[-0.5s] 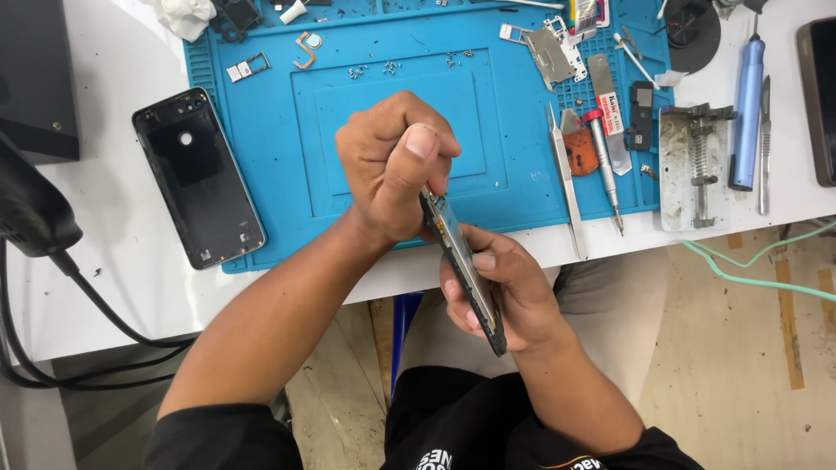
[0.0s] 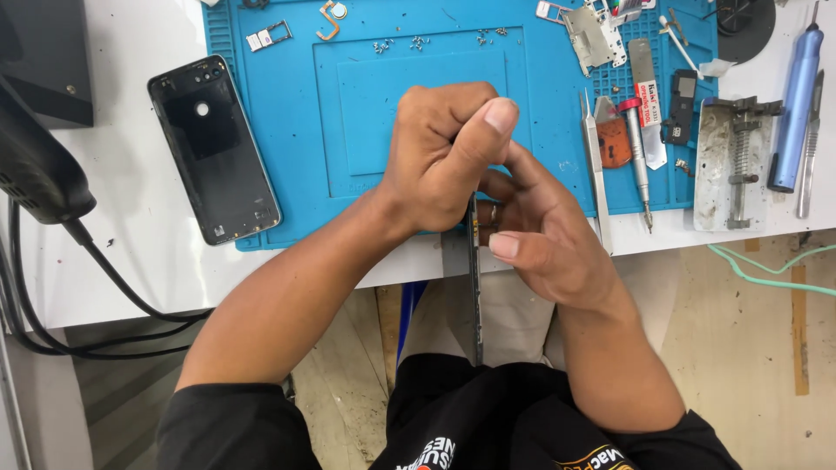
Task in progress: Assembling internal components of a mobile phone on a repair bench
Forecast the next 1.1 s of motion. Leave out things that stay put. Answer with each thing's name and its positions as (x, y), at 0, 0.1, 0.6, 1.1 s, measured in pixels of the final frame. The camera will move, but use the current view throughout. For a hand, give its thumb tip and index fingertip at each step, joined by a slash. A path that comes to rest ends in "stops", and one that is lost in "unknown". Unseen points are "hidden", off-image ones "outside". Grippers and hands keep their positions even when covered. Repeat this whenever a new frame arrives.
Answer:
left hand: (501, 103)/(478, 160) (516, 111)/(468, 159) (529, 129)/(483, 176) (533, 135)/(475, 175)
right hand: (498, 238)/(469, 150) (486, 245)/(458, 124) (489, 241)/(466, 161) (490, 244)/(467, 168)

